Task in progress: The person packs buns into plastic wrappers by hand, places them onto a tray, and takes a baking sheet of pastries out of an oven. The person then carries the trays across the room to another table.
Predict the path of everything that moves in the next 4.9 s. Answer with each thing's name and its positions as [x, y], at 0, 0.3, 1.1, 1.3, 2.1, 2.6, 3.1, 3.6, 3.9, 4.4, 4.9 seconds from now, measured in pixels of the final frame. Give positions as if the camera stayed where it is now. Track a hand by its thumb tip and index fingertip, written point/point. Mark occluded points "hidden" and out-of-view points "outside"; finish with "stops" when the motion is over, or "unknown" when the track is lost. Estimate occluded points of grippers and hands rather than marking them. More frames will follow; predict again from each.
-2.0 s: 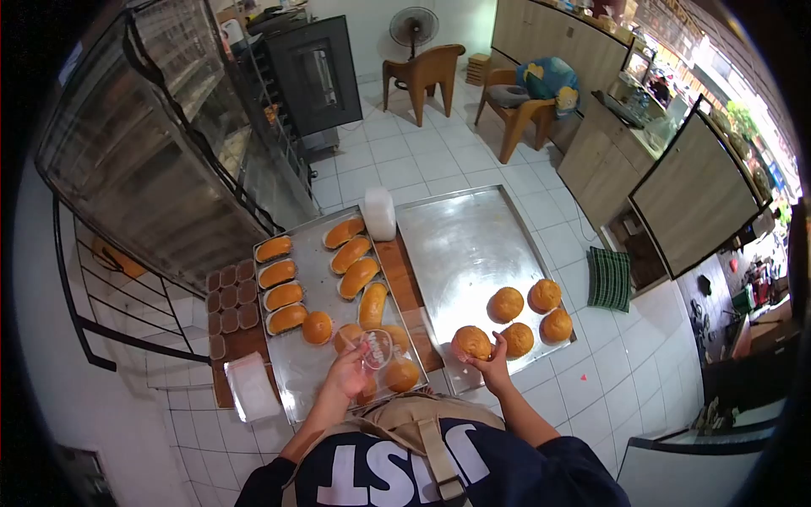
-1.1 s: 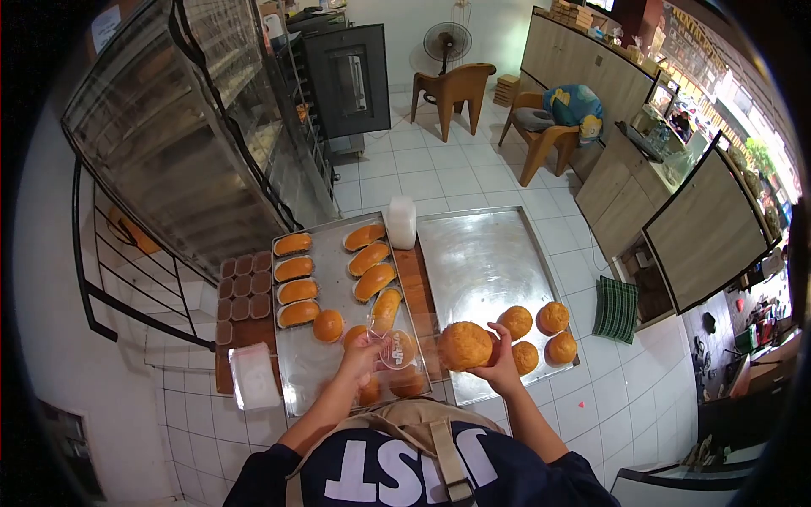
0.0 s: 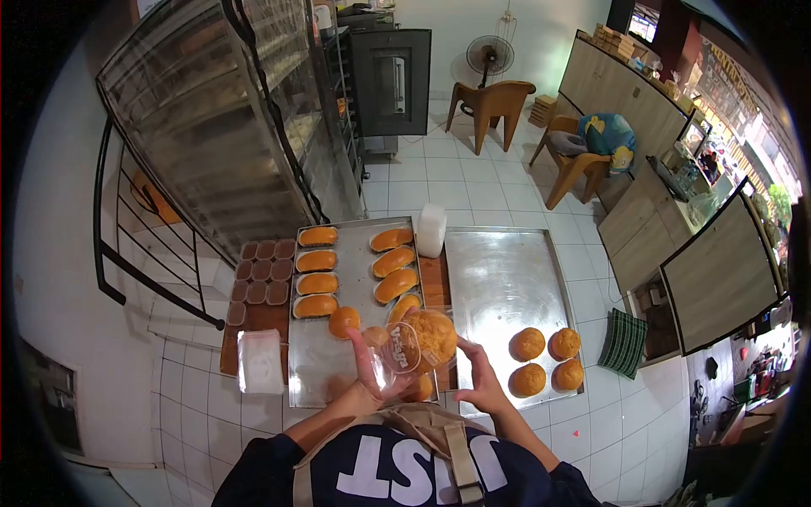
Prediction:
round bun in pink paper cup: [428, 338] [432, 357] [416, 369] [415, 389] [373, 355] [398, 375] [410, 385] [428, 375] [443, 368] [485, 287] [462, 289]
clear plastic wrapper with logo: [409, 346] [424, 363] [422, 367] [420, 386] [373, 357] [398, 376] [410, 382] [428, 375] [443, 368] [486, 287] [462, 289]
left hand: [344, 329]/[414, 317] [341, 338]/[419, 330] [423, 346]/[421, 342] [428, 361]/[426, 358] [317, 327]/[320, 329] [349, 342]/[352, 344] [367, 362]/[364, 361] [390, 372]/[390, 364] [366, 369]/[359, 361] [335, 386]/[328, 379] [301, 396]/[292, 391]
right hand: [456, 379]/[458, 342] [473, 355]/[476, 356] [454, 346]/[451, 348] [439, 362]/[437, 362] [537, 330]/[543, 332] [419, 362]/[424, 360] [446, 373]/[439, 368] [463, 371]/[463, 368] [475, 357]/[475, 358] [498, 294]/[500, 294] [443, 299]/[454, 297]

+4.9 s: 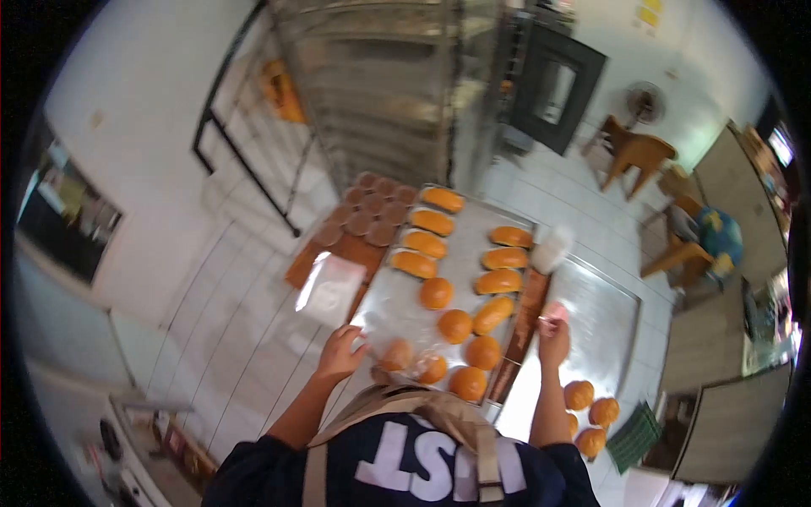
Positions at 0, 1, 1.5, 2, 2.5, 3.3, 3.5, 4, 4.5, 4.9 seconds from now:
round bun in pink paper cup: [570, 425] [570, 425] [570, 425] [570, 425] [570, 425] [570, 425] [562, 428] [562, 426] [571, 401] [541, 386]
clear plastic wrapper with logo: hidden [329, 287] [332, 286] [327, 268] [457, 343] [468, 340] [484, 353] [516, 362] [504, 370] [511, 378]
left hand: [367, 346]/[361, 338] [306, 276]/[303, 275] [312, 273]/[309, 275] [308, 258]/[308, 257] [447, 329]/[449, 312] [471, 327]/[474, 318] [482, 339]/[491, 334] [500, 352]/[506, 351] [515, 361]/[517, 355] [491, 322]/[531, 357]
right hand: [543, 320]/[551, 323] [446, 439]/[467, 433] [475, 423]/[488, 422] [481, 427]/[494, 425] [486, 352]/[505, 330] [560, 428]/[598, 429] [546, 442]/[589, 435] [557, 431]/[582, 429] [576, 433]/[602, 380] [541, 418]/[575, 378]

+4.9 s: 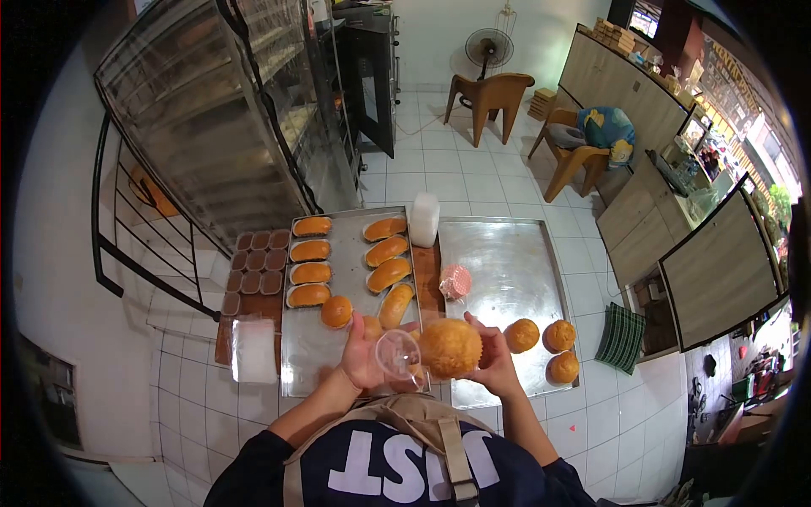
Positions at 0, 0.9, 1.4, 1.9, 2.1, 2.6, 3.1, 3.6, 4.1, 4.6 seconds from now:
round bun in pink paper cup: [450, 347] [386, 362] [375, 348] [392, 372] [395, 365] [388, 362] [381, 388] [364, 348] [396, 349] [408, 344]
clear plastic wrapper with logo: [405, 354] [367, 371] [363, 364] [393, 369] [397, 367] [393, 361] [390, 392] [365, 351] [394, 346] [408, 341]
left hand: [359, 313]/[416, 327] [347, 337]/[370, 334] [342, 318]/[353, 316] [358, 316]/[388, 314] [374, 325]/[383, 327] [378, 338]/[377, 334] [385, 362]/[378, 358] [302, 312]/[305, 313] [330, 327]/[324, 326] [362, 342]/[367, 331]
right hand: [457, 377]/[473, 325] [426, 350]/[430, 353] [408, 344]/[413, 340] [429, 331]/[432, 326] [427, 344]/[430, 339] [424, 332]/[416, 337] [395, 375]/[399, 371] [492, 325]/[497, 325] [428, 335]/[446, 332] [452, 336]/[447, 326]

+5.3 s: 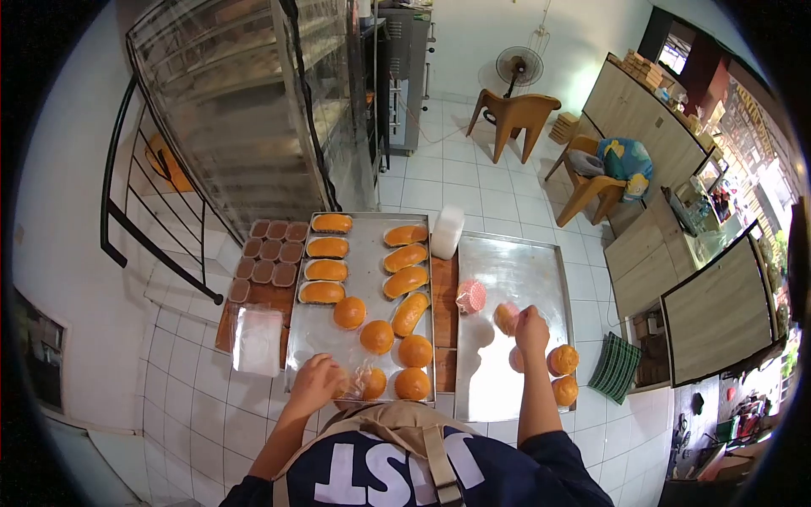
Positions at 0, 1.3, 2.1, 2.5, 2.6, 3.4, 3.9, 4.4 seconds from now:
round bun in pink paper cup: [508, 318] [497, 303] stops
clear plastic wrapper with logo: [508, 318] [496, 304] stops
clear plastic wrapper with logo: hidden [255, 335] [401, 366] [407, 362] [414, 355] [394, 329] [411, 329] [414, 337]
left hand: [341, 380]/[334, 367] [227, 340]/[226, 341] [401, 349]/[392, 330] [398, 331]/[387, 305] [399, 338]/[397, 311] [382, 322]/[376, 310] [398, 323]/[398, 311] [401, 332]/[402, 324]
right hand: [523, 315]/[525, 317] [498, 437]/[498, 438] [461, 375]/[442, 372] [466, 360]/[468, 355] [476, 354]/[479, 350] [505, 447]/[508, 441] [513, 370]/[551, 364] [516, 353]/[540, 347]

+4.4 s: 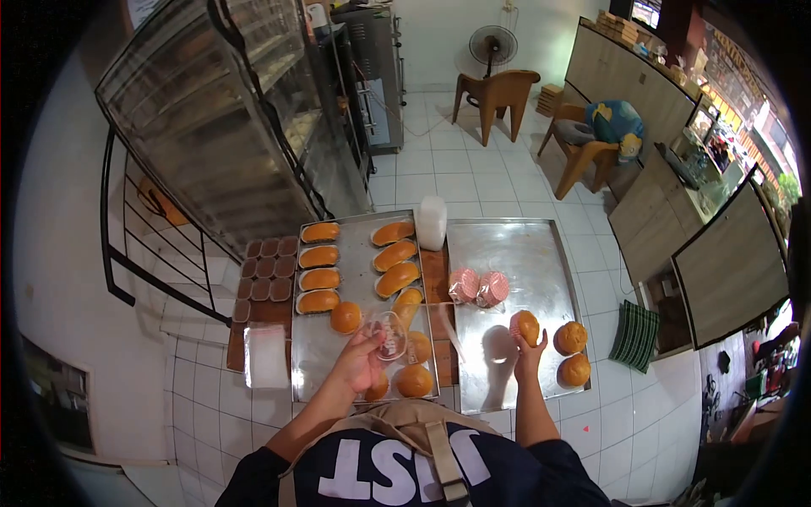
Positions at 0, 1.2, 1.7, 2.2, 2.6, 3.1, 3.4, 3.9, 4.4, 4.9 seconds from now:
round bun in pink paper cup: [525, 328] [444, 350] [385, 349] [417, 391] [401, 368] [401, 394] [392, 400] [380, 357] [392, 362] [410, 358]
clear plastic wrapper with logo: [394, 335] [409, 348] [380, 353] [418, 388] [402, 367] [409, 392] [404, 402] [382, 358] [395, 365] [409, 354]
left hand: [379, 331]/[382, 323] [335, 321]/[407, 324] [343, 323]/[396, 310] [367, 359]/[402, 354] [364, 324]/[372, 326] [406, 369]/[403, 367] [406, 375]/[398, 372] [329, 318]/[333, 321] [344, 323]/[348, 326] [353, 327]/[348, 324]
right hand: [515, 337]/[542, 328] [446, 384]/[464, 327] [416, 394]/[424, 345] [444, 356]/[444, 364] [473, 375]/[452, 369] [421, 360]/[419, 365] [416, 388]/[418, 383] [586, 351]/[583, 351] [426, 365]/[433, 356] [451, 346]/[452, 347]

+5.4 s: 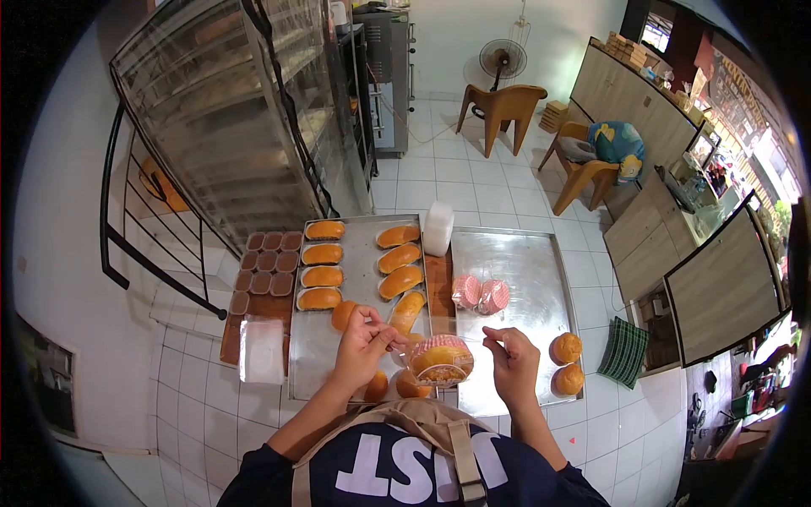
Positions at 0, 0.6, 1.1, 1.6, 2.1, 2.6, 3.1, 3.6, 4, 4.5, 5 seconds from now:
round bun in pink paper cup: [441, 360] [446, 350] [489, 359] [515, 292] [519, 297] stops
clear plastic wrapper with logo: [440, 356] [446, 348] [490, 359] [515, 290] [519, 297] stops
clear plastic wrapper with logo: hidden hidden hidden hidden [261, 347] [262, 345] [260, 345] [257, 314] [350, 354] [380, 358] [396, 339]
left hand: [390, 328]/[390, 328] [399, 343]/[404, 333] [380, 361]/[373, 353] [327, 365]/[320, 361] [262, 365]/[247, 362] [254, 360]/[242, 358] [240, 357]/[237, 356] [231, 301]/[223, 300] [334, 298]/[321, 290] [347, 315]/[332, 300] [377, 339]/[364, 324]
right hand: [493, 341]/[490, 334] [496, 345]/[497, 345] [521, 345]/[521, 346] [513, 304]/[512, 304] [513, 425]/[512, 432] [503, 427]/[504, 435] [507, 430]/[508, 438] [505, 429]/[513, 432] [423, 357]/[417, 324] [431, 358]/[433, 350] [451, 348]/[456, 344]

